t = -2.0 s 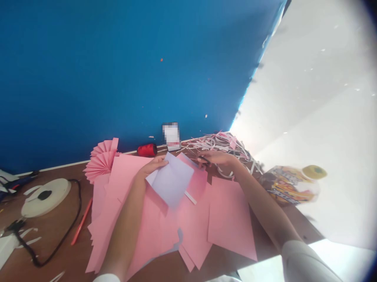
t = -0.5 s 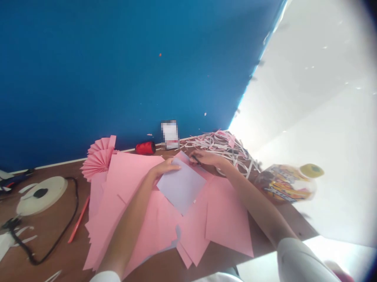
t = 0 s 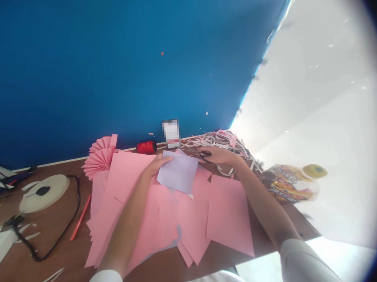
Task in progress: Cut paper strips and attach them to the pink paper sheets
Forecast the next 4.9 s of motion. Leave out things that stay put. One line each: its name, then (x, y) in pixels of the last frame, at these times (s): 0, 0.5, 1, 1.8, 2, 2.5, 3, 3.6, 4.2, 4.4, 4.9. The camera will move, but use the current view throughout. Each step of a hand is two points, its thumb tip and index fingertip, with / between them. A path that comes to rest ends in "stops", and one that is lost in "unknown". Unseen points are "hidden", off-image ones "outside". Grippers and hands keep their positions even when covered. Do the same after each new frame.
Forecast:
lavender paper sheets: (178, 172) (178, 167) (182, 162) (183, 167) stops
black-handled scissors: (201, 154) (202, 155) (205, 149) (209, 153) (210, 152) (210, 157) stops
left hand: (172, 158)/(173, 157) (171, 154)/(172, 152) (169, 150)/(173, 150) (176, 157)/(177, 153) stops
right hand: (201, 159)/(202, 159) (205, 162)/(203, 158) (204, 155)/(204, 153) (210, 160)/(207, 157) (211, 159)/(209, 156) (209, 162)/(206, 160) (209, 162)/(215, 163) (208, 162)/(217, 163) (209, 163)/(215, 163) (208, 163)/(216, 163) (209, 163)/(212, 166)

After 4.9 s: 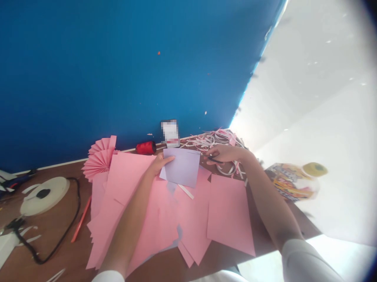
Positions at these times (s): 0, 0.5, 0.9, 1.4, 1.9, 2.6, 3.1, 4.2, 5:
lavender paper sheets: (181, 167) (182, 167) (182, 168) (182, 168) (183, 168) (188, 171) stops
black-handled scissors: (209, 157) (210, 157) (210, 157) (211, 156) (210, 157) (206, 158) (206, 158) (205, 157) (201, 159)
left hand: (174, 158)/(175, 155) (174, 158)/(175, 155) (175, 158)/(175, 155) (175, 158)/(175, 155) (175, 158)/(176, 155) (181, 160)/(182, 157) stops
right hand: (208, 163)/(211, 165) (210, 163)/(211, 166) (211, 163)/(213, 166) (212, 163)/(211, 165) (210, 164)/(211, 167) (208, 165)/(206, 166) (208, 165)/(204, 165) (209, 164)/(206, 166) (204, 165)/(201, 166)

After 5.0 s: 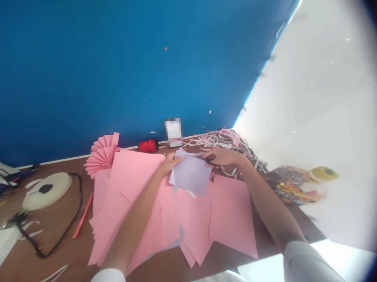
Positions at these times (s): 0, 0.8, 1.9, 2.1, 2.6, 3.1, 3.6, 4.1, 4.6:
lavender paper sheets: (192, 173) (192, 174) (192, 175) (192, 175) (192, 175) (192, 175) (189, 174) (167, 179) (164, 178)
black-handled scissors: (204, 158) (204, 158) (198, 159) (198, 159) (196, 159) (196, 158) (202, 153) (210, 146) (210, 148)
left hand: (184, 157)/(186, 157) (185, 158)/(186, 158) (186, 160)/(187, 162) (186, 160)/(187, 162) (186, 160)/(187, 163) (186, 160)/(187, 162) (181, 161)/(183, 162) (164, 163)/(166, 162) (176, 155)/(180, 152)
right hand: (208, 165)/(204, 165) (206, 165)/(201, 164) (200, 166)/(197, 167) (199, 166)/(196, 166) (198, 166)/(195, 166) (198, 166)/(194, 166) (197, 158)/(193, 156) (209, 149)/(211, 148) (212, 153)/(213, 147)

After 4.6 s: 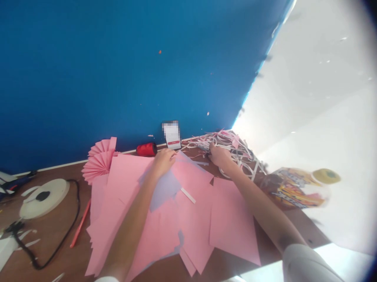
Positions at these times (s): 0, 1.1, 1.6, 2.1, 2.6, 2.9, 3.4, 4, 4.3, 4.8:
narrow lavender paper strip: (201, 163) (190, 161) (195, 151) (195, 156) (195, 162) (196, 163) (197, 164) stops
left hand: (174, 158)/(178, 155) (184, 171)/(183, 163) (180, 169)/(176, 165) (197, 173)/(189, 173) (192, 168)/(187, 164) (191, 166)/(189, 162) (191, 166)/(191, 163) stops
right hand: (211, 155)/(212, 149) (197, 163)/(196, 164) (205, 155)/(205, 160) (198, 157)/(199, 160) (204, 163)/(207, 166) (207, 165)/(209, 168) (209, 165)/(210, 169) stops

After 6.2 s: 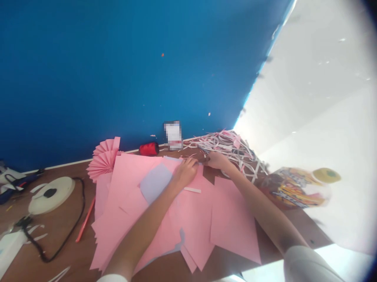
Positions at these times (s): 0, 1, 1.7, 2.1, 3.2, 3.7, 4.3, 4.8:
narrow lavender paper strip: (200, 163) (200, 159) (204, 160) (202, 161) (211, 159) (208, 156) (202, 163) hidden
left hand: (196, 168)/(199, 166) (196, 163)/(200, 156) (196, 164)/(198, 164) (194, 161)/(198, 161) (198, 165)/(201, 165) (197, 164)/(200, 164) (199, 164)/(201, 165) (198, 163)/(198, 167)
right hand: (204, 164)/(208, 164) (204, 159)/(205, 163) (203, 164)/(200, 165) (203, 165)/(198, 164) (224, 153)/(216, 151) (225, 144)/(217, 142) (203, 164)/(205, 166) (202, 164)/(201, 164)

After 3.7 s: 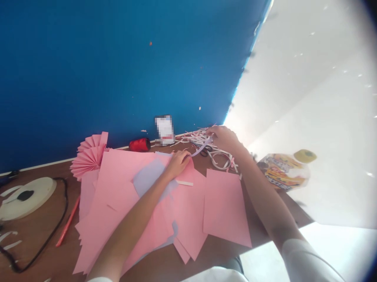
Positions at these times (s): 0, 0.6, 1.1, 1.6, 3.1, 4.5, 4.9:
narrow lavender paper strip: (200, 149) (194, 156) hidden hidden (185, 147) (188, 135) (187, 136)
pink sheet with white edge strip: (184, 171) (186, 172) (185, 172) (183, 173) (185, 159) (177, 145) (176, 145)
left hand: (189, 157)/(192, 157) (191, 157)/(192, 159) (190, 156)/(190, 160) (190, 158)/(192, 158) (176, 150)/(176, 143) stops
right hand: (215, 135)/(208, 135) (195, 157)/(197, 159) (194, 157)/(193, 157) (199, 149)/(199, 150) (193, 150)/(196, 152) (192, 138)/(195, 144) (197, 137)/(199, 141)

